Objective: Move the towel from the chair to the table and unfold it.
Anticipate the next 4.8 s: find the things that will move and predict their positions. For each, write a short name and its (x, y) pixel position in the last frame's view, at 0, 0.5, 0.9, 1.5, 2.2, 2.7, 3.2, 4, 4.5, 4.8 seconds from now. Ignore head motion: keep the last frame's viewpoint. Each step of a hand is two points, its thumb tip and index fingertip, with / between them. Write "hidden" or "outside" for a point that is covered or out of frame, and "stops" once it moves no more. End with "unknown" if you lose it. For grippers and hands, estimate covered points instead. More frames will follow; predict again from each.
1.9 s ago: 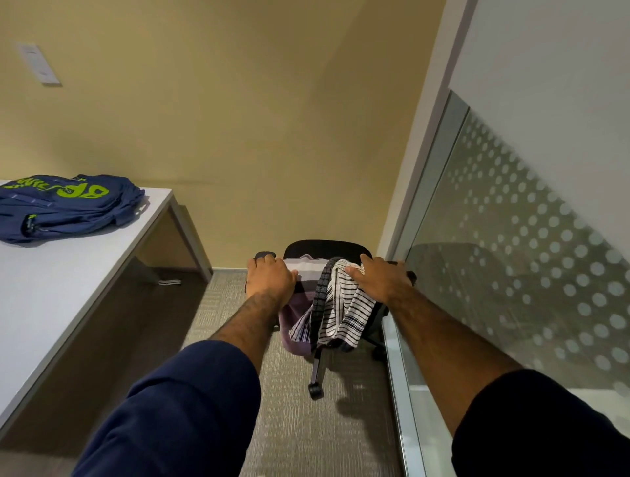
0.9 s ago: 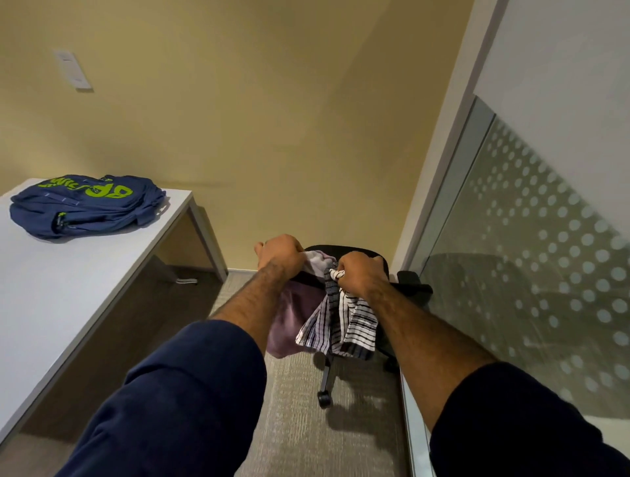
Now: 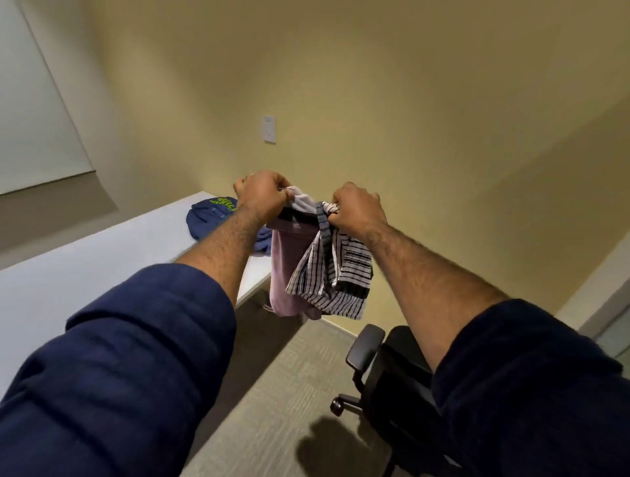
black and white checked towel: (335, 266) (216, 227) (148, 204) (69, 199) (23, 235) (30, 271) (30, 266) (40, 269) (44, 253) (35, 239)
pink towel with grey stripes: (291, 256) (163, 232) (102, 214) (23, 209) outside outside (16, 279) stops
left hand: (294, 187)/(289, 185) (155, 161)/(153, 161) (68, 151)/(65, 150) outside outside outside (12, 275)/outside (13, 268)/(12, 274) (16, 230)/(22, 225) outside
right hand: (332, 216)/(333, 205) (201, 179)/(202, 175) (117, 163)/(120, 157) (31, 163)/(32, 158) outside (14, 259)/(14, 255) (18, 275)/(24, 269) (44, 249)/(32, 246) (36, 232)/(30, 232) (39, 201)/(41, 200)

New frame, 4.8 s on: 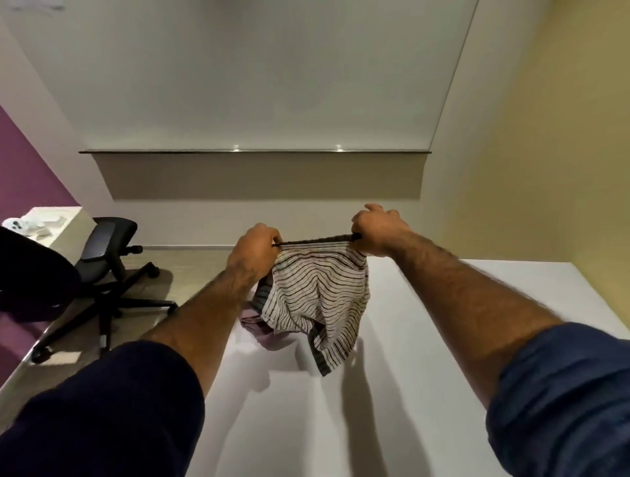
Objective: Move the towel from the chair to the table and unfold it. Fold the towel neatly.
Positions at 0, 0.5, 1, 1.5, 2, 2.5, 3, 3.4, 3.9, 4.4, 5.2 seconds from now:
black and white checked towel: (317, 293) (351, 260) (390, 242) (411, 385) outside (387, 455) stops
left hand: (278, 247)/(281, 246) (237, 203)/(240, 208) (279, 164)/(285, 158) (272, 388)/(292, 387) outside outside/(371, 475) outside/(300, 456) (374, 476)/(368, 437) (337, 446)/(320, 409) (356, 425)/(339, 390) (338, 381)/(326, 352)
right hand: (353, 246)/(357, 242) (450, 190)/(462, 192) (550, 175)/(550, 173) (613, 426)/(585, 416) outside outside outside outside/(397, 449) (454, 463)/(479, 438) (438, 438)/(456, 410) (397, 392)/(410, 366)

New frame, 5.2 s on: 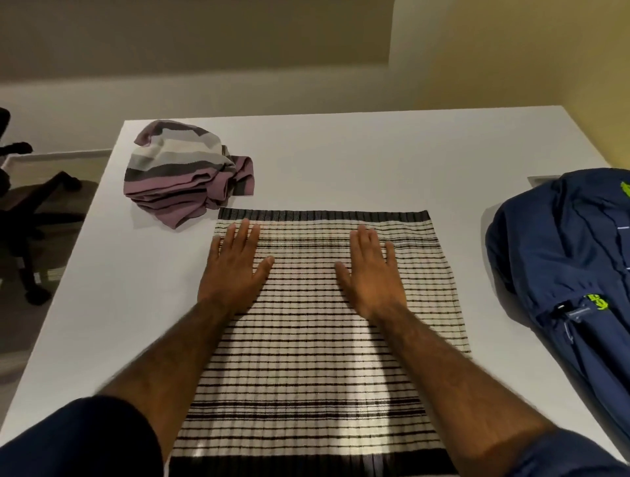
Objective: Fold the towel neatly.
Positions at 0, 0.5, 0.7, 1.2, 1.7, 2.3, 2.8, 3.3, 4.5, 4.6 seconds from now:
black and white checked towel: (320, 329) (320, 329) (320, 329) (333, 327) (334, 338) (333, 399) (331, 397) (334, 386) stops
left hand: (267, 256)/(253, 226) (276, 244)/(263, 212) (271, 236)/(264, 209) (231, 221)/(236, 212) (211, 234)/(214, 231) (178, 367)/(186, 330) outside/(216, 434) (295, 408)/(299, 366) (306, 365)/(293, 323) (292, 362)/(277, 319)
right hand: (341, 260)/(359, 232) (392, 230)/(410, 211) (407, 229)/(406, 217) (430, 225)/(423, 214) (427, 238)/(436, 243) (491, 356)/(470, 318) (512, 448)/(483, 398) (325, 411)/(322, 362) (361, 359)/(380, 315) (378, 354)/(400, 311)

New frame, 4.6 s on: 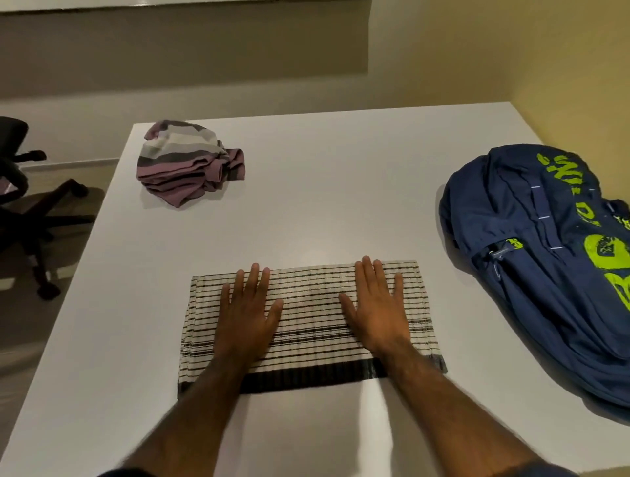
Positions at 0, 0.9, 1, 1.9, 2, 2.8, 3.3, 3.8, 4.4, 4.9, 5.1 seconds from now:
black and white checked towel: (310, 325) (317, 334) (320, 341) (319, 368) (319, 368) (319, 368) (319, 368) (319, 368) (319, 367) (314, 293) (316, 328)
left hand: (276, 302)/(263, 271) (195, 290)/(196, 294) (193, 307)/(192, 310) (205, 398)/(208, 371) (249, 385)/(255, 353) (246, 368)/(235, 329) (246, 361)/(226, 324) (278, 359)/(267, 322) (210, 357)/(202, 340) (179, 327)/(184, 317) (190, 360)/(199, 342)
right hand: (345, 293)/(363, 261) (450, 293)/(438, 284) (462, 310)/(450, 300) (445, 403)/(442, 364) (382, 390)/(380, 346) (358, 367)/(382, 328) (386, 355)/(415, 323) (345, 353)/(369, 318) (440, 348)/(426, 336) (463, 323)/(453, 311) (454, 359)/(443, 339)

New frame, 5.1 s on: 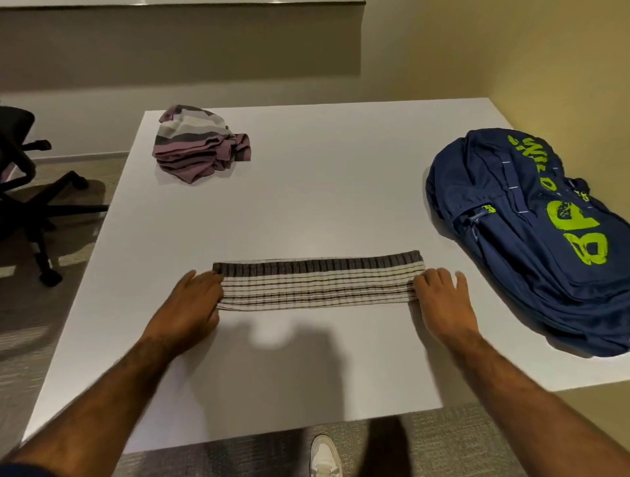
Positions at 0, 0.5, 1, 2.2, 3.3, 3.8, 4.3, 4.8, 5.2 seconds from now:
black and white checked towel: (319, 282) (319, 282) (319, 282) (281, 279) (259, 286) (259, 286) (247, 285) (218, 278) (215, 286)
left hand: (209, 308)/(216, 294) (292, 291)/(288, 263) (264, 289)/(248, 262) (190, 281)/(182, 251) (234, 291)/(230, 260) (221, 288)/(220, 258) (193, 304)/(197, 263) (198, 299)/(197, 263) (205, 275)/(201, 245)
right hand: (439, 306)/(429, 290) (307, 289)/(319, 260) (376, 278)/(390, 253) (301, 246)/(309, 251) (261, 291)/(281, 264) (309, 282)/(323, 281) (272, 274)/(279, 278) (199, 296)/(213, 273) (216, 274)/(226, 249)

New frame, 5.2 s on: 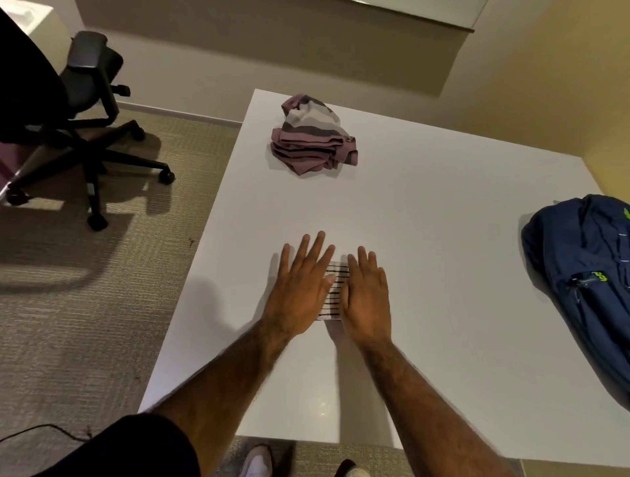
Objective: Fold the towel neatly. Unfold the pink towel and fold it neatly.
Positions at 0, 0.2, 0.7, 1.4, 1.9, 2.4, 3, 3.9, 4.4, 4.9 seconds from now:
black and white checked towel: (334, 290) (334, 290) (334, 290) (378, 241) (503, 153) (502, 167) stops
pink towel with grey stripes: (311, 136) (311, 136) (311, 136) (311, 136) (311, 136) (311, 136) (311, 136) (311, 136) (369, 178) (390, 228)
left hand: (336, 279)/(332, 247) (343, 288)/(335, 254) (343, 294)/(331, 260) (376, 236)/(369, 215) (494, 143)/(496, 124) (505, 164)/(499, 151) (474, 166)/(464, 146) (312, 142)/(316, 113) (483, 250)/(473, 246) (376, 245)/(363, 220)
right hand: (345, 279)/(350, 256) (328, 292)/(341, 259) (330, 296)/(341, 262) (387, 230)/(394, 221) (515, 146)/(529, 139) (504, 164)/(511, 158) (477, 175)/(494, 159) (366, 182)/(374, 159) (485, 180)/(481, 172) (419, 254)/(424, 229)

